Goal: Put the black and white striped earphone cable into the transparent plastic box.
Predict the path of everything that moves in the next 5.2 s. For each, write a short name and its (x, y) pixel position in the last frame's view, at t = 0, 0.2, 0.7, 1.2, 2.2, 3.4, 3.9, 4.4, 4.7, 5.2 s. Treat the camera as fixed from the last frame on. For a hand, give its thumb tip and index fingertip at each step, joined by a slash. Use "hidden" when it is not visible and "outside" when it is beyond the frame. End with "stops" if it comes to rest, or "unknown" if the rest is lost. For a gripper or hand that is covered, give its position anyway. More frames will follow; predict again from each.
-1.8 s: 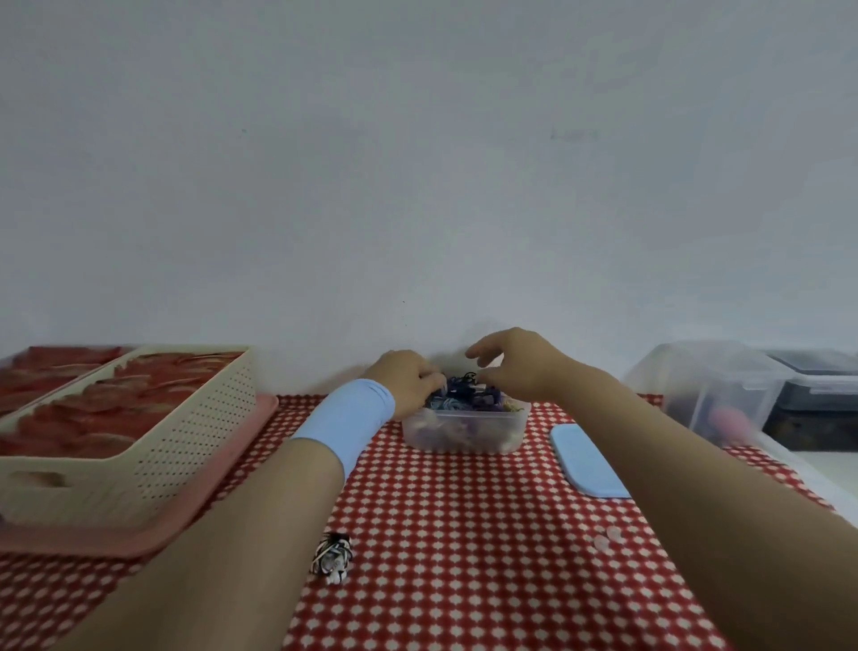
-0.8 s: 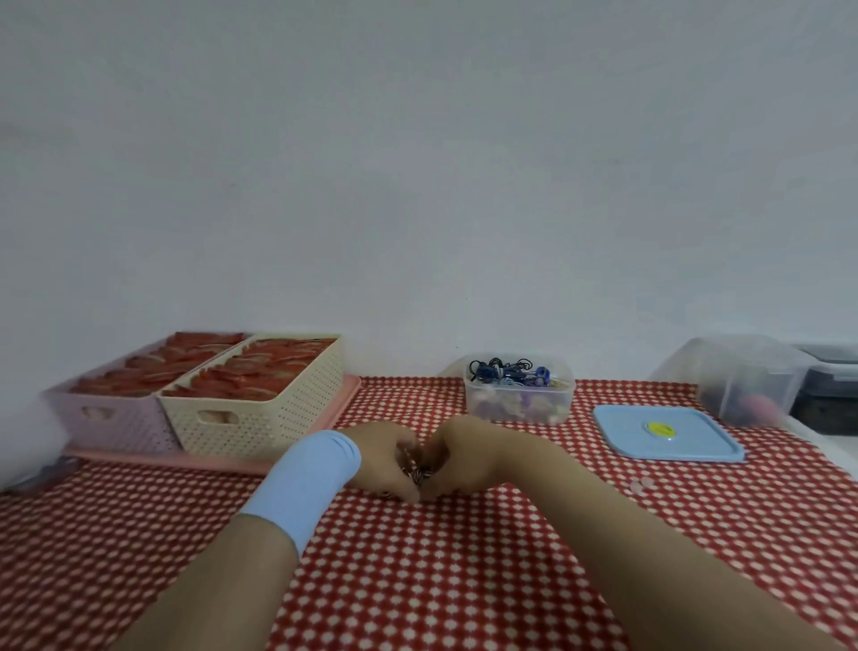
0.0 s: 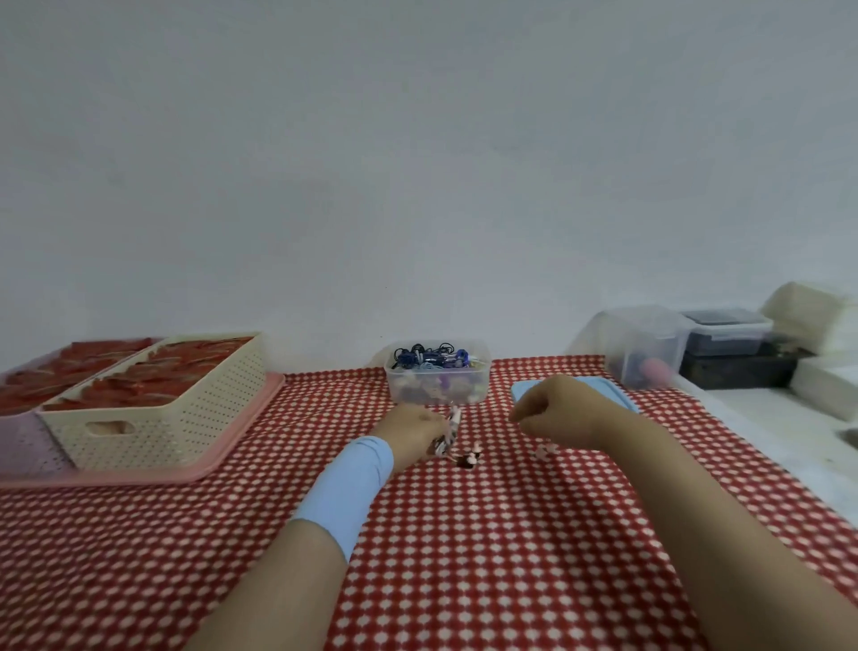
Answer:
black and white striped earphone cable: (450, 442) (440, 445) (457, 447) (442, 451) (443, 450) (459, 453) (459, 455) (466, 471) (465, 481) (469, 467)
small translucent ear tip: (542, 452) (531, 454) (506, 457) (480, 460) hidden (463, 415) (461, 419) (468, 439) hidden hidden
left hand: (446, 421)/(445, 443) (429, 423)/(421, 417) (463, 441)/(468, 433) (445, 415)/(454, 402) (443, 415)/(455, 413) (455, 419)/(469, 425) (455, 421)/(469, 426) (466, 439)/(477, 441) (466, 441)/(476, 442) (462, 417)/(477, 426)
right hand: (521, 424)/(506, 423) (531, 451)/(515, 450) (486, 441)/(472, 442) (489, 457)/(481, 452) (470, 486)/(465, 467) (470, 408)/(459, 420) (471, 420)/(458, 422) (469, 442)/(460, 447) (471, 447)/(463, 448) (469, 419)/(466, 417)

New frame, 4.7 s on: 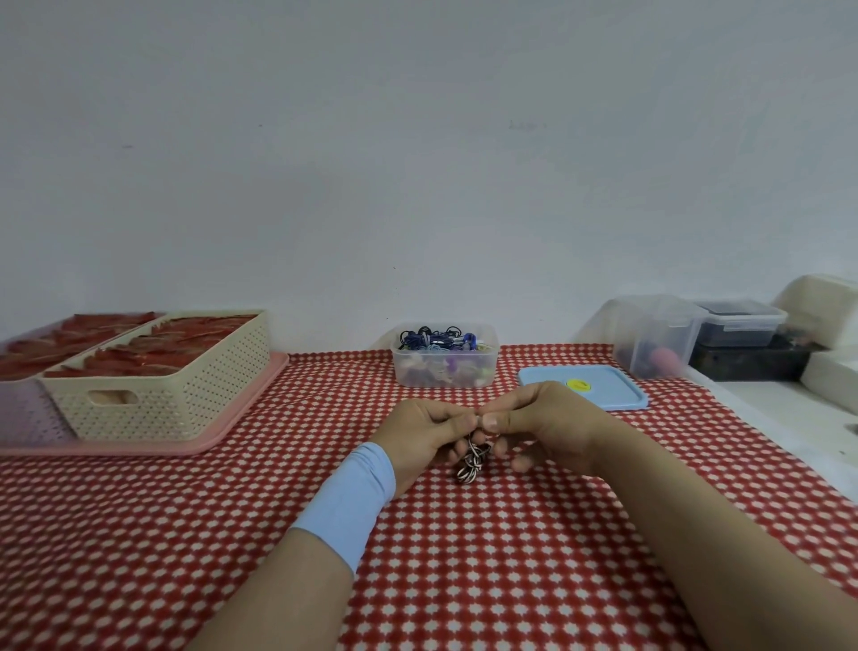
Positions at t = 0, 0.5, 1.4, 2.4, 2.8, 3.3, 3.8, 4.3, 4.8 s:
black and white striped earphone cable: (472, 462) (477, 448) (478, 455) (486, 448) (476, 463) (469, 450) (476, 449) stops
left hand: (475, 420)/(485, 422) (472, 396)/(486, 405) (481, 421)/(486, 416) (471, 408)/(480, 406) (479, 418)/(489, 415) (470, 394)/(481, 396) (468, 398)/(476, 396) (468, 402)/(478, 395) (474, 408)/(484, 404)
right hand: (480, 425)/(472, 427) (479, 397)/(476, 395) (484, 428)/(478, 429) (484, 405)/(477, 399) (487, 424)/(479, 425) (481, 402)/(475, 396) (478, 405)/(474, 397) (482, 406)/(472, 405) (480, 411)/(471, 415)

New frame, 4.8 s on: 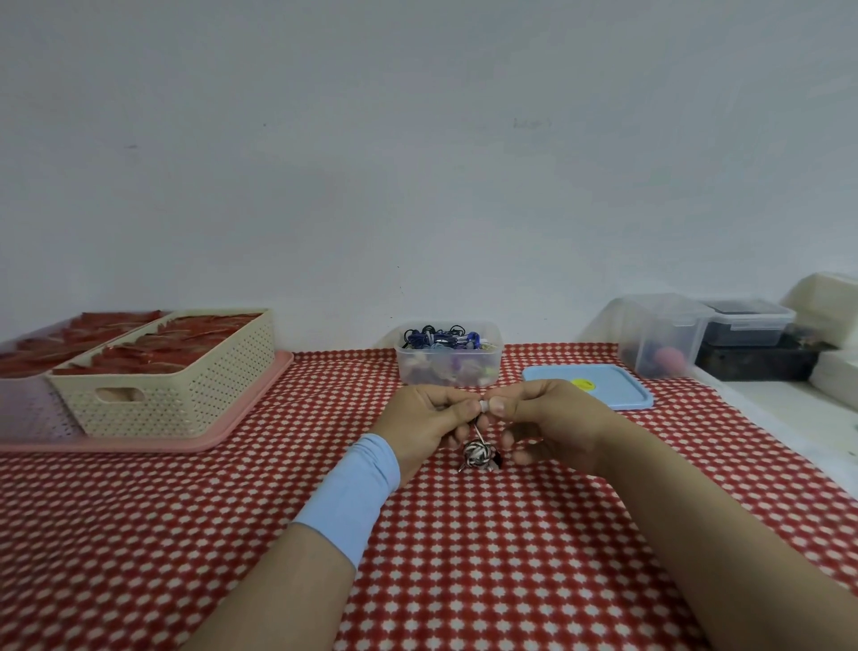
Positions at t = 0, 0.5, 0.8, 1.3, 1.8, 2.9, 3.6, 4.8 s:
black and white striped earphone cable: (479, 454) (478, 450) (479, 450) (489, 430) (489, 440) (480, 451) (482, 449) (488, 447)
small translucent ear tip: (484, 405) hidden hidden hidden hidden (483, 397) (482, 394) (480, 388)
left hand: (478, 406)/(488, 402) (473, 400)/(485, 402) (476, 396)/(485, 399) (474, 384)/(488, 387) (475, 393)/(489, 389) (473, 400)/(486, 395) (476, 401)/(486, 392) (477, 398)/(481, 375)
right hand: (484, 410)/(475, 414) (483, 399)/(481, 397) (484, 398)/(479, 395) (485, 383)/(482, 379) (488, 389)/(484, 383) (488, 400)/(485, 390) (487, 392)/(481, 395) (491, 385)/(481, 379)

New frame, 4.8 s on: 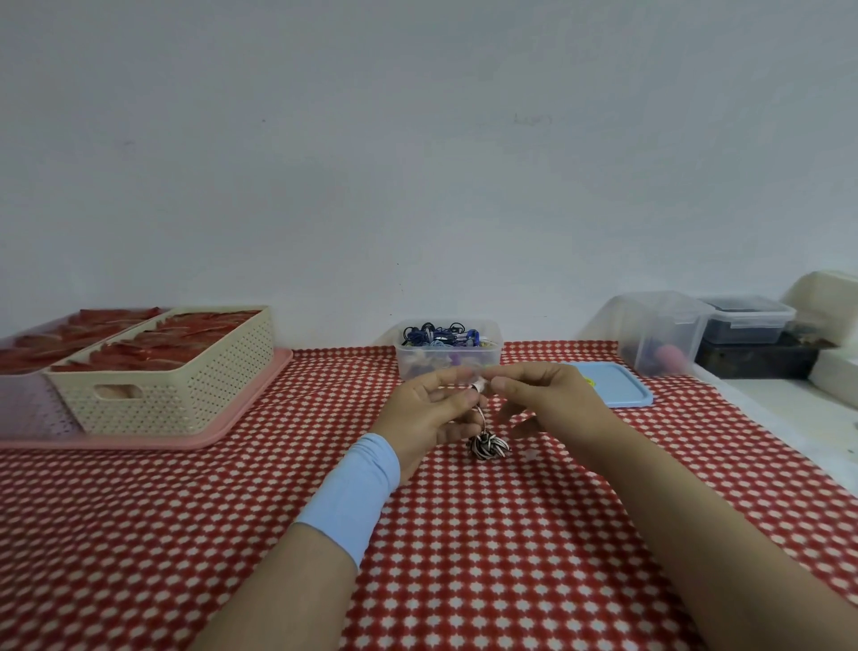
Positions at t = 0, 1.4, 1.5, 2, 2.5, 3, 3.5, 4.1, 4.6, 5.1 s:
black and white striped earphone cable: (488, 444) (444, 450) (444, 450) (446, 455) (467, 441) (468, 448) (481, 451) (484, 455) (471, 450) (471, 453)
small translucent ear tip: (531, 454) hidden hidden hidden (482, 389) (479, 397) (488, 398) (488, 396) (481, 401) (481, 401)
left hand: (477, 395)/(481, 373) (427, 408)/(424, 421) (435, 402)/(437, 404) (466, 427)/(473, 421) (471, 389)/(483, 385) (474, 394)/(488, 393) (482, 398)/(495, 396) (481, 398)/(497, 395) (476, 401)/(481, 397) (475, 398)/(480, 403)
right hand: (491, 383)/(481, 377) (502, 440)/(494, 440) (496, 429)/(483, 431) (484, 409)/(482, 407) (486, 390)/(474, 391) (484, 396)/(472, 397) (491, 398)/(482, 400) (489, 396)/(481, 394) (483, 405)/(481, 396) (481, 412)/(476, 396)

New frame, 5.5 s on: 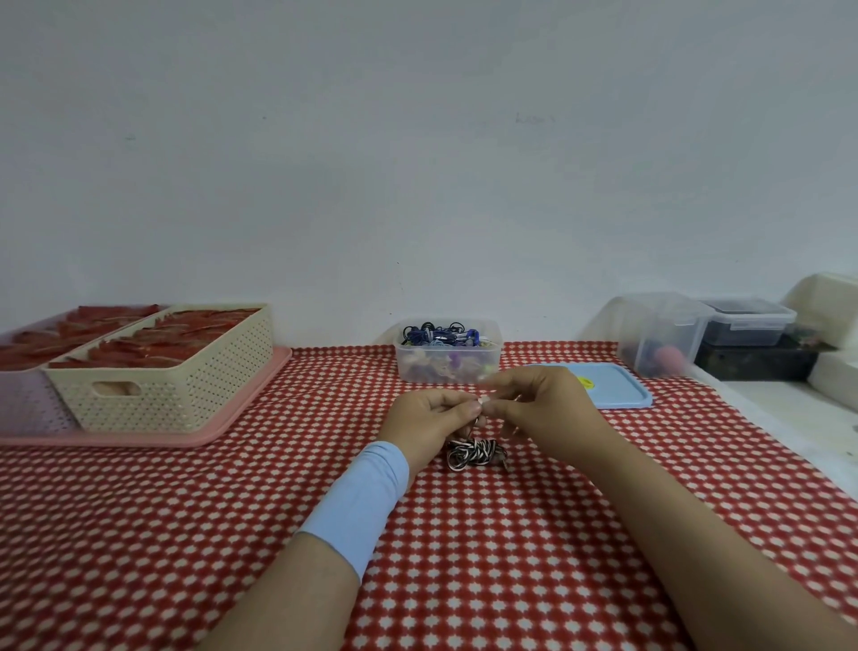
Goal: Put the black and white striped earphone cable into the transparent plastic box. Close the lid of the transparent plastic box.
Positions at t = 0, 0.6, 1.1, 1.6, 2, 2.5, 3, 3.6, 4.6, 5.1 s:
black and white striped earphone cable: (476, 452) (475, 457) (478, 462) (475, 468) (475, 463) (476, 460) (478, 460) (468, 452) (463, 294) (464, 324)
small translucent ear tip: (483, 400) (482, 410) (485, 413) (484, 421) (484, 410) (484, 412) (485, 411) (465, 398) hidden hidden
left hand: (475, 404)/(482, 400) (476, 412)/(482, 407) (482, 416)/(486, 414) (483, 423)/(488, 417) (481, 415)/(486, 411) (480, 415)/(482, 415) (481, 415)/(482, 409) (464, 411)/(464, 387) (441, 295)/(447, 287) (458, 331)/(460, 319)
right hand: (482, 404)/(477, 386) (487, 412)/(476, 410) (488, 413)/(478, 419) (481, 422)/(480, 428) (483, 411)/(478, 415) (485, 421)/(478, 408) (489, 413)/(477, 409) (483, 453)/(469, 434) (471, 297)/(473, 296) (475, 318)/(467, 322)

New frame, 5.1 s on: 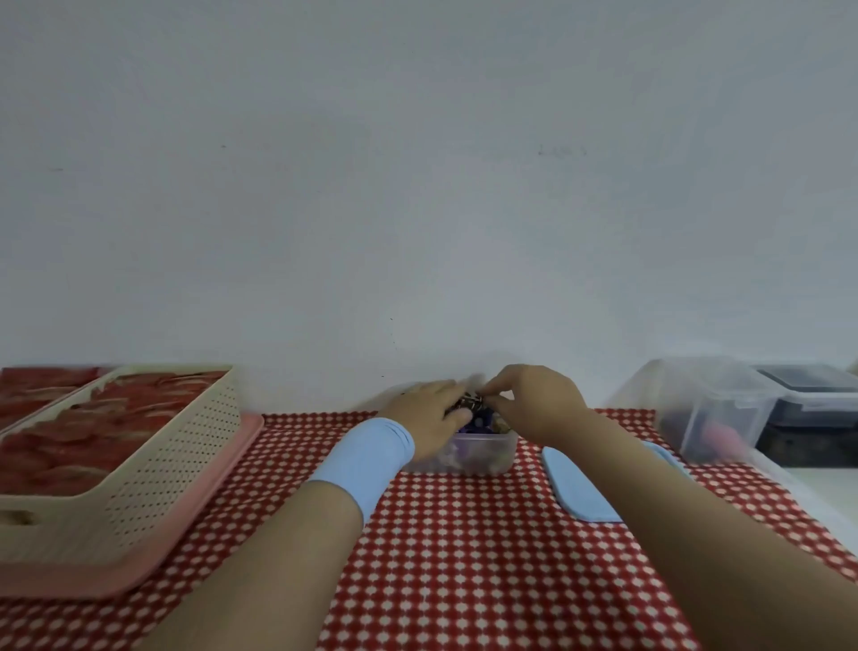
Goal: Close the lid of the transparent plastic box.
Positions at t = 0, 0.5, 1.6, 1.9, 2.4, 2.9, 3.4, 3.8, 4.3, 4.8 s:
black and white striped earphone cable: (472, 401) hidden (490, 411) (490, 411) hidden hidden hidden hidden hidden hidden
light blue lid with yellow valve: (603, 483) (603, 483) (607, 476) (612, 427) (459, 394) (453, 404) stops
left hand: (464, 408)/(467, 386) (558, 427)/(559, 391) (591, 495)/(585, 457) (606, 459)/(594, 401) (442, 413)/(444, 387) (426, 415)/(432, 399) (427, 415)/(427, 398) (423, 411)/(421, 396) stops
right hand: (486, 392)/(475, 393) (586, 449)/(564, 434) (614, 519)/(623, 449) (623, 468)/(631, 420) (467, 424)/(480, 386) (489, 399)/(481, 404) (508, 399)/(495, 388) (508, 405)/(497, 388) (494, 404)/(491, 396) (492, 409)/(496, 402)

